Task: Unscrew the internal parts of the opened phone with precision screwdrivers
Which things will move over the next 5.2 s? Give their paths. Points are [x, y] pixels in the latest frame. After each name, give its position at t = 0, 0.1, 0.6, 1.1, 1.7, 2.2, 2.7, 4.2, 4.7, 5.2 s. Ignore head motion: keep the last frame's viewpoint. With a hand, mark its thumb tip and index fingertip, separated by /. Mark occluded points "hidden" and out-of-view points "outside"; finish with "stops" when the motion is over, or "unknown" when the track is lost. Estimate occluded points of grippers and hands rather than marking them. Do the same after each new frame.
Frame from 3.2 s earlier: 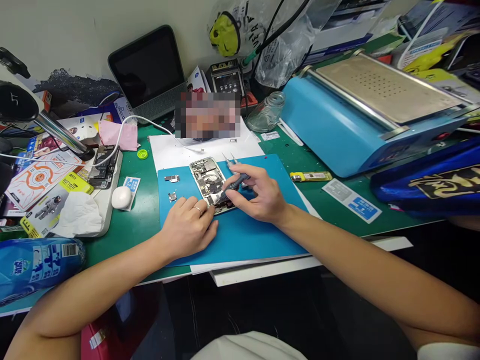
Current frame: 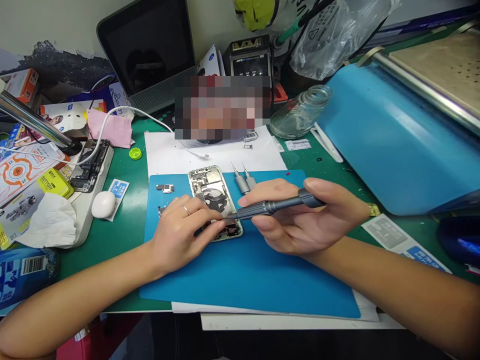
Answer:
dark grey precision screwdriver: [270, 207] [273, 205] [264, 204] [235, 213] [263, 204] stops
left hand: [223, 223]/[222, 220] [225, 224]/[222, 220] [218, 216]/[219, 217] [218, 214]/[218, 217] [224, 224]/[223, 215] stops
right hand: [247, 218]/[306, 184] [249, 217]/[308, 187] [247, 214]/[288, 187] [229, 220]/[233, 200] [246, 212]/[286, 182] [244, 217]/[287, 189] [242, 214]/[287, 181] [245, 216]/[286, 185] [243, 215]/[266, 186] unknown

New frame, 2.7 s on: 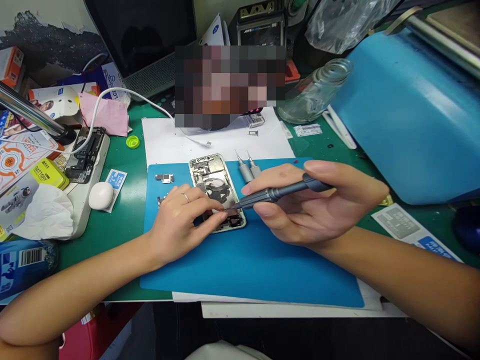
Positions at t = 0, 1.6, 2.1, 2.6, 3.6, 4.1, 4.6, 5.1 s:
dark grey precision screwdriver: [273, 193] [271, 193] [271, 194] [270, 194] [266, 194] [265, 195] [261, 194] [257, 194]
left hand: [226, 213]/[222, 212] [228, 216]/[223, 212] [225, 214]/[223, 213] [226, 214]/[223, 214] [228, 216]/[224, 211] [220, 212]/[213, 220] [215, 219]/[195, 232] [212, 222]/[194, 232]
right hand: [246, 204]/[303, 164] [249, 205]/[303, 168] [247, 204]/[275, 171] unknown

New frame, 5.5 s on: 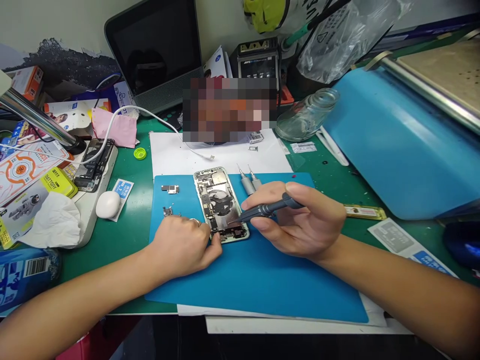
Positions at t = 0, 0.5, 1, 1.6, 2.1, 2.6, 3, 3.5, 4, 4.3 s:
dark grey precision screwdriver: [264, 209] [261, 210] [261, 208] [258, 214] [246, 223] [243, 224] [241, 224] [241, 228] stops
right hand: [252, 219]/[296, 190] [252, 218]/[291, 190] [250, 217]/[290, 187] [249, 221]/[281, 194] [239, 229]/[251, 212] [237, 231]/[252, 215] [242, 233]/[243, 214] [243, 237]/[241, 226] stops

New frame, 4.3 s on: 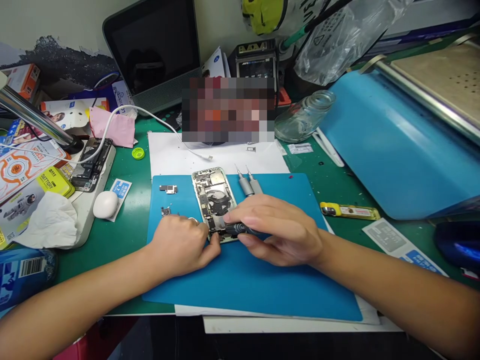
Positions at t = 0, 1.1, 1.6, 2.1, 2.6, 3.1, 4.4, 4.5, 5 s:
right hand: [242, 234]/[239, 227] [237, 235]/[236, 232] [240, 234]/[234, 229] [242, 233]/[233, 229] [240, 236]/[232, 231] [243, 236]/[236, 231] [237, 235]/[232, 221] [237, 235]/[233, 222] [236, 233]/[237, 217]

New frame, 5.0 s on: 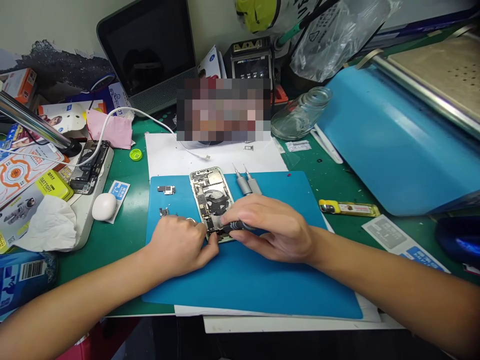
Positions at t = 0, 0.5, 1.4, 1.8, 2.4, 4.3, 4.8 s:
dark grey precision screwdriver: [235, 225] [236, 230] [240, 227] [242, 226] stops
right hand: [233, 234]/[232, 218] [235, 237]/[234, 227] [239, 234]/[241, 225] [240, 232]/[242, 225] [240, 230]/[242, 223] [240, 227]/[249, 217] [241, 226]/[255, 215]

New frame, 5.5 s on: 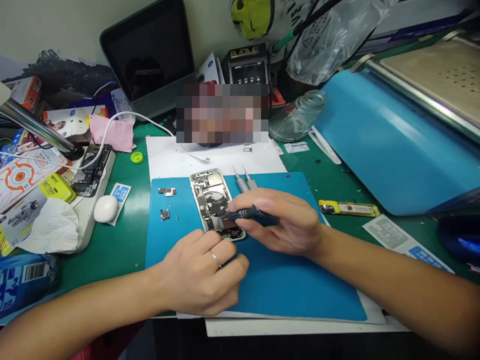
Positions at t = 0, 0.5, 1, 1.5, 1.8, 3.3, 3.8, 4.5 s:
dark grey precision screwdriver: [245, 213] [243, 210] [241, 212] [244, 207] [242, 207] [232, 226] [234, 225] [244, 218]
left hand: [236, 273]/[243, 262] [243, 321]/[237, 260] [238, 327]/[236, 256] [237, 327]/[237, 259] [238, 326]/[236, 260] [238, 324]/[234, 263] [238, 323]/[234, 262] [229, 280]/[224, 249]
right hand: [239, 222]/[257, 204] [236, 220]/[247, 196] [236, 221]/[250, 199] [237, 218]/[255, 191] [238, 217]/[254, 192] [231, 236]/[237, 222] [231, 235]/[237, 221] [236, 228]/[252, 213]

